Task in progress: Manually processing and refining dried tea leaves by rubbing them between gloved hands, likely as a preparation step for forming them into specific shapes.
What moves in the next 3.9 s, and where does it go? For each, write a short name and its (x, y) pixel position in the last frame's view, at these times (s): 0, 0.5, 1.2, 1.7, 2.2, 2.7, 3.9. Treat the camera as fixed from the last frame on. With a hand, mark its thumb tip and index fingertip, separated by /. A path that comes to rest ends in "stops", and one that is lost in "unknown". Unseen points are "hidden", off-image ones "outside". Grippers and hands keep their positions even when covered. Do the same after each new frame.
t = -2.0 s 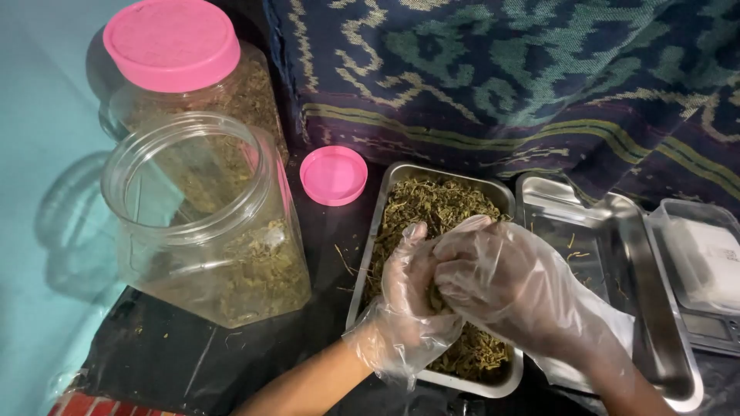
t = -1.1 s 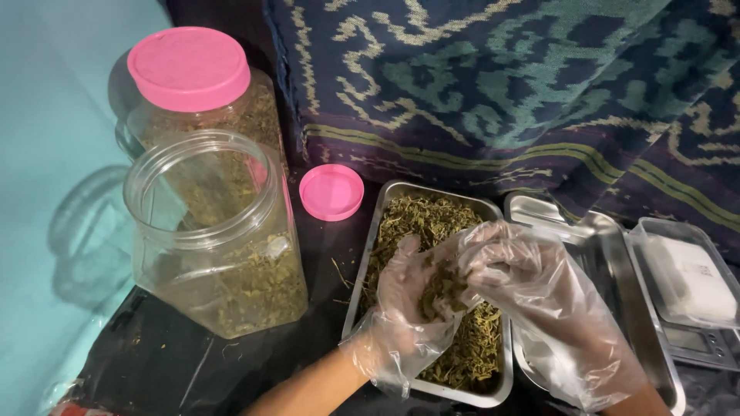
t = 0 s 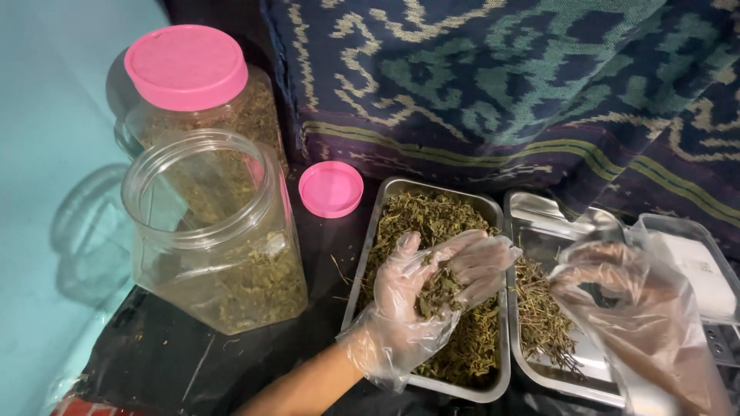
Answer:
small handful of dried tea leaves: (438, 292) (442, 297) (428, 299) (429, 303) (426, 300) (424, 302) (423, 308)
left hand: (416, 230)/(483, 232) (419, 232)/(487, 237) (414, 235)/(478, 233) (418, 236)/(479, 242) (415, 235)/(471, 240) (414, 235)/(473, 239) (418, 240)/(471, 252)
right hand: (538, 282)/(566, 233) (560, 304)/(557, 279) (468, 314)/(478, 279) (458, 290)/(432, 274) (443, 285)/(435, 277) (491, 248)/(447, 252) (471, 294)/(451, 273)

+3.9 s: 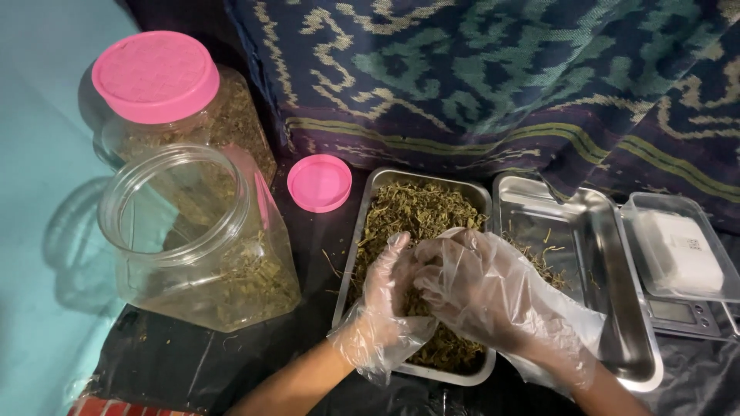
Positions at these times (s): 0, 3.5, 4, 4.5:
left hand: (407, 234)/(462, 244) (404, 230)/(463, 230) (401, 232)/(463, 228) (415, 234)/(448, 257)
right hand: (467, 280)/(447, 260) (461, 281)/(435, 266) (473, 266)/(456, 261) (454, 258)/(439, 247)

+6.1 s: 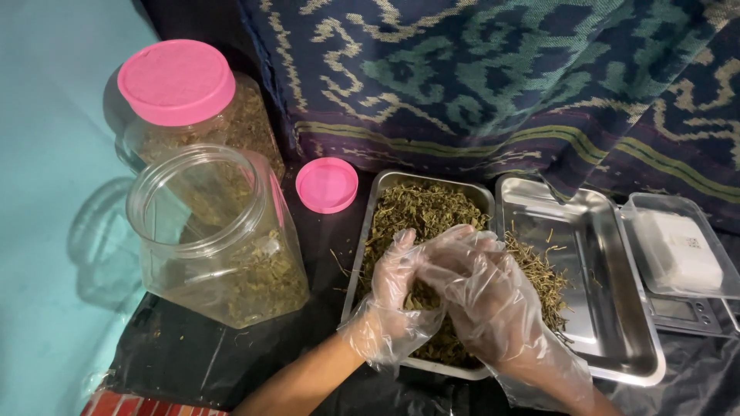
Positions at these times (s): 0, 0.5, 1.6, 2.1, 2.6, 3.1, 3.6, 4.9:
left hand: (412, 231)/(474, 241) (411, 229)/(470, 226) (399, 228)/(462, 219) (396, 224)/(455, 215) (396, 224)/(454, 214) (398, 224)/(460, 214) (401, 225)/(464, 218) (402, 224)/(465, 217)
right hand: (437, 265)/(421, 265) (445, 277)/(422, 277) (508, 270)/(454, 254) (497, 267)/(452, 259) (505, 263)/(455, 256) (452, 292)/(425, 276) (453, 286)/(439, 258) (458, 281)/(418, 269)

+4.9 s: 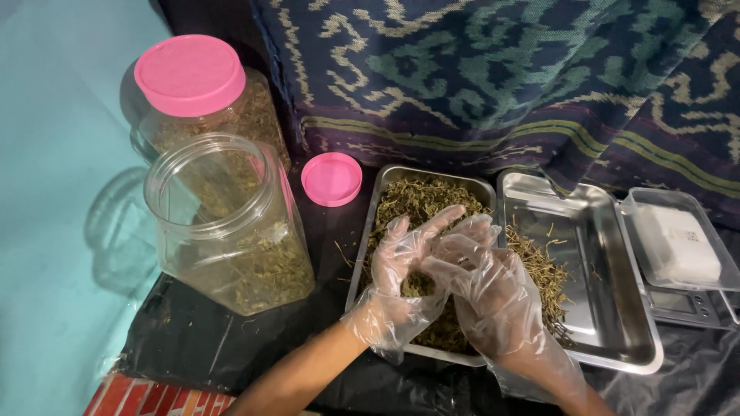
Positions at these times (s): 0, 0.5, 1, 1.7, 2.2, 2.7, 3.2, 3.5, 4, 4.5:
small handful of dried tea leaves: (417, 284) (410, 278) (364, 281) (118, 189) hidden hidden hidden hidden hidden hidden
left hand: (404, 215)/(465, 210) (386, 205)/(446, 191) (317, 195)/(394, 157) outside/(67, 51) (164, 98)/(184, 106) (273, 121)/(240, 62) (250, 91)/(216, 30) (319, 212)/(312, 79) (402, 217)/(425, 172) (360, 194)/(399, 173)
right hand: (459, 272)/(420, 260) (474, 285)/(472, 246) (489, 272)/(480, 244) (478, 273)/(476, 240) (473, 275)/(469, 243) (476, 275)/(473, 240) (510, 260)/(517, 211) (505, 257)/(532, 202) (475, 307)/(511, 193) (448, 280)/(442, 248)

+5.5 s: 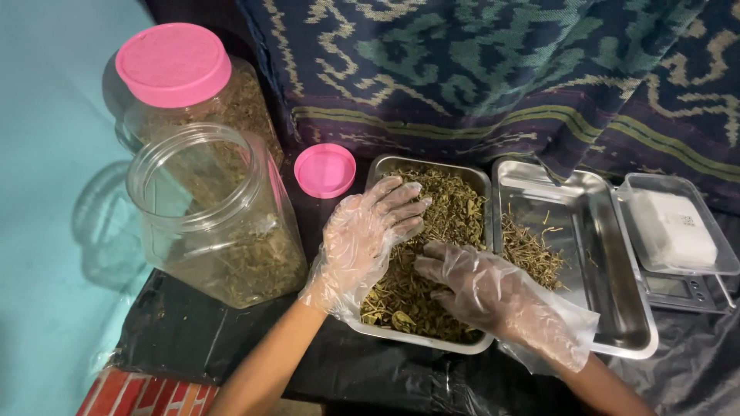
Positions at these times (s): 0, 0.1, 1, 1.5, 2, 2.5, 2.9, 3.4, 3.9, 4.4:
handful of dried tea leaves with stems: hidden hidden (450, 263) (467, 248) (449, 228) (427, 240) stops
left hand: (356, 197)/(399, 180) (356, 196)/(398, 180) (356, 195)/(397, 177) (358, 194)/(399, 177) (409, 206)/(439, 207) (411, 203)/(459, 186) (405, 199)/(458, 193) (405, 200)/(446, 199) (406, 199)/(450, 193) (403, 198)/(456, 193)
right hand: (442, 276)/(428, 255) (440, 265)/(427, 259) (438, 264)/(439, 250) (452, 261)/(448, 237) (439, 242)/(437, 217) (444, 245)/(414, 210) (469, 219)/(437, 205) (454, 227)/(441, 210) (475, 217)/(462, 209) (551, 247)/(527, 217)

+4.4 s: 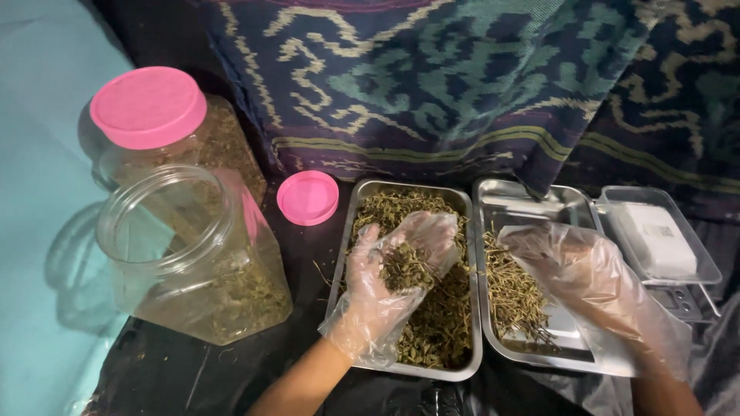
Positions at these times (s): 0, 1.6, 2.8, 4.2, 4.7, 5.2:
right hand: (531, 263)/(507, 233) (509, 265)/(478, 275) (581, 272)/(544, 262) (489, 251)/(468, 248) (466, 274)/(469, 261) (582, 251)/(548, 247)

